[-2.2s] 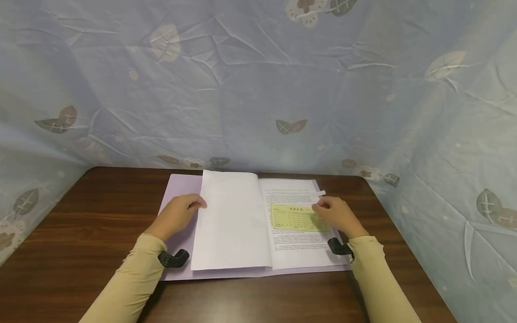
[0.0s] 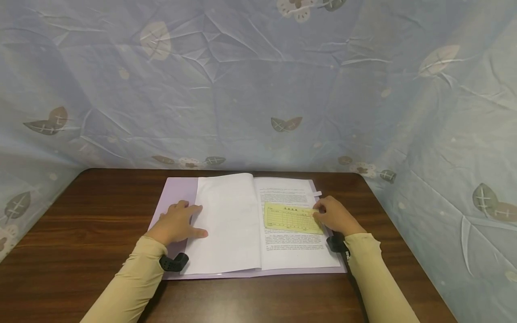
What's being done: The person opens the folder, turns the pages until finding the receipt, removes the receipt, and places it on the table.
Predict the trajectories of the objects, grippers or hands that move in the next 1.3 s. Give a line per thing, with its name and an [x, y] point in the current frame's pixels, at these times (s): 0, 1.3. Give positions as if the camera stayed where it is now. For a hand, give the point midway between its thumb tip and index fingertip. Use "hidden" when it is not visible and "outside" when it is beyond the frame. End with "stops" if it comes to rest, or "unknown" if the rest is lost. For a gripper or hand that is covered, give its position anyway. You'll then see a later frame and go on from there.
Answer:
yellow receipt: [292, 218] [310, 212]
right hand: [313, 213] [330, 196]

